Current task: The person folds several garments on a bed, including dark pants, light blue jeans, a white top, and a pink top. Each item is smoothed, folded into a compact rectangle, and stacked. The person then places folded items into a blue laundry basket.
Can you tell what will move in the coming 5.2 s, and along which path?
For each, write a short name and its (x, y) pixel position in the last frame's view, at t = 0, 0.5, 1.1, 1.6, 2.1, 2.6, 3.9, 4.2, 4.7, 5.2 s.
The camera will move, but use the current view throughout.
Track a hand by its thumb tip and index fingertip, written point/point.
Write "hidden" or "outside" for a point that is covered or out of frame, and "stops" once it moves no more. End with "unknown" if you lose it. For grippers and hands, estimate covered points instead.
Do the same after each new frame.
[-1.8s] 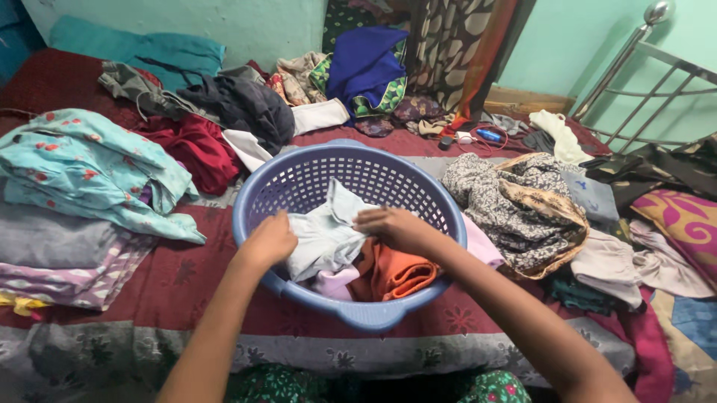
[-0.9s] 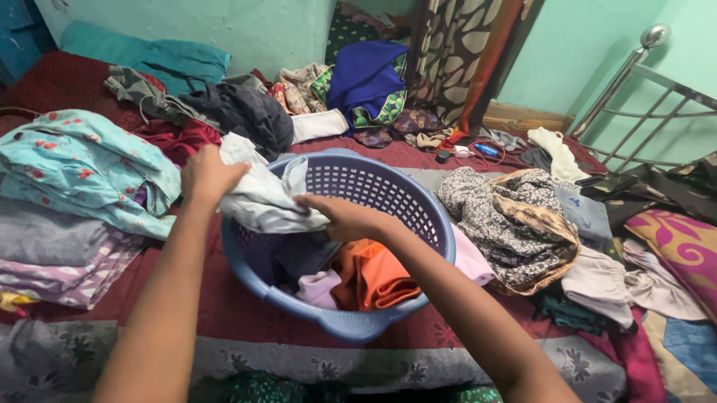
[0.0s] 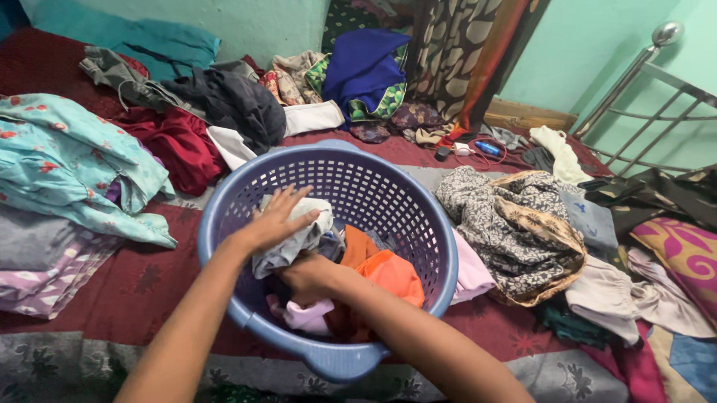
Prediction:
folded white and teal clothes bundle: (596, 300) (596, 300) (596, 300) (596, 300) (596, 300) (603, 287) (549, 186) (321, 137) (279, 211) (282, 206)
left hand: (315, 218)/(307, 189) (328, 243)/(306, 218) (365, 217)/(345, 208) (533, 266)/(529, 261) (548, 309)/(540, 310) (546, 295)/(545, 298) (306, 249)/(295, 235) (319, 291)/(307, 244) (318, 297)/(314, 275) (288, 251)/(282, 271)
right hand: (287, 299)/(273, 268) (279, 324)/(268, 316) (358, 289)/(323, 283) (586, 293)/(564, 273) (592, 346)/(601, 285) (599, 315)/(612, 276) (570, 208)/(602, 177) (326, 165)/(337, 131) (265, 229)/(265, 219) (264, 271)/(268, 244)

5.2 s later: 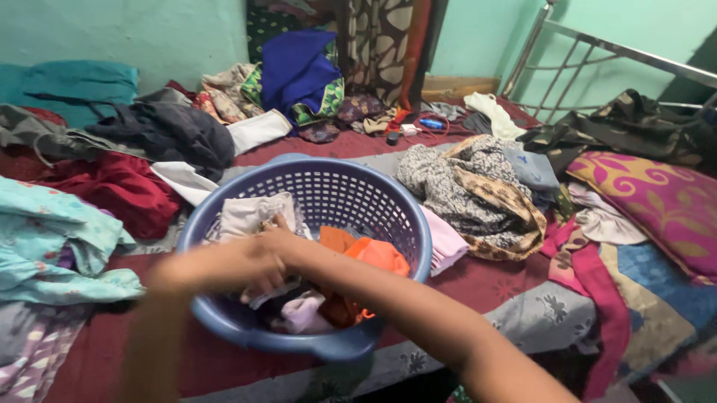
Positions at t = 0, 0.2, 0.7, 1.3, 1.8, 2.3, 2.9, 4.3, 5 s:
folded white and teal clothes bundle: (255, 227) (250, 241) (267, 247) (258, 234) stops
black and white floral garment: (470, 194) (470, 194) (470, 194) (470, 194) (470, 185) (425, 139) (422, 167) stops
folded blue jeans and dark pants: (531, 170) (531, 170) (531, 170) (531, 170) (531, 170) (531, 170) (531, 170) (532, 201) (548, 198)
folded white printed clothes: hidden hidden hidden hidden (608, 162) (608, 162) (608, 162) (507, 226) (514, 227)
left hand: (279, 265)/(276, 285) (269, 206)/(266, 198) (295, 216)/(297, 212) (396, 160)/(383, 156) (477, 259)/(461, 225) (469, 267)/(457, 231) (518, 261)/(505, 228) (510, 266)/(501, 250) (510, 224)/(496, 216)
right hand: (256, 292)/(253, 266) (251, 305)/(222, 247) (287, 320)/(247, 251) (367, 242)/(360, 210) (494, 235)/(484, 207) (414, 177)/(405, 153) (542, 191)/(506, 205) (529, 223)/(520, 223) (540, 239)/(549, 182)

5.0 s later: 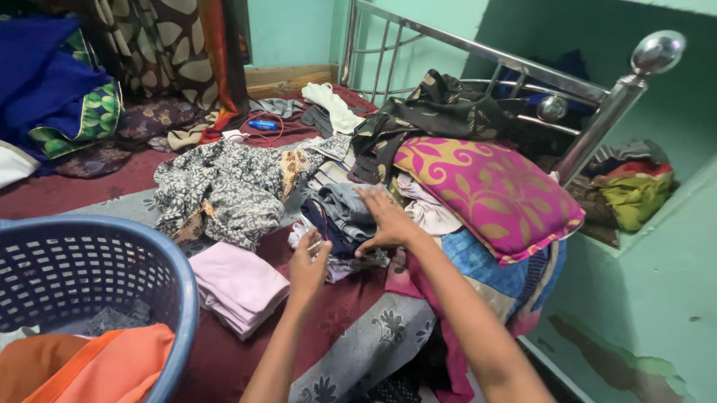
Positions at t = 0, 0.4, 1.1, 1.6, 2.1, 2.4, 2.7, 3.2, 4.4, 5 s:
folded blue jeans and dark pants: (347, 213) (348, 209) (345, 202) (352, 167) (145, 170) outside outside (3, 301) (61, 301) (61, 301)
left hand: (326, 243)/(315, 233) (336, 224)/(335, 240) (336, 205)/(347, 224) (334, 207)/(335, 229) (34, 303)/(16, 290) outside outside outside outside (299, 304)/(284, 265)
right hand: (359, 255)/(357, 187) (362, 262)/(369, 195) (345, 243)/(372, 190) (366, 181)/(403, 146) (200, 157)/(205, 154) outside (93, 325)/outside (102, 353)/(29, 315) (96, 286)/(17, 263) (346, 288)/(329, 239)

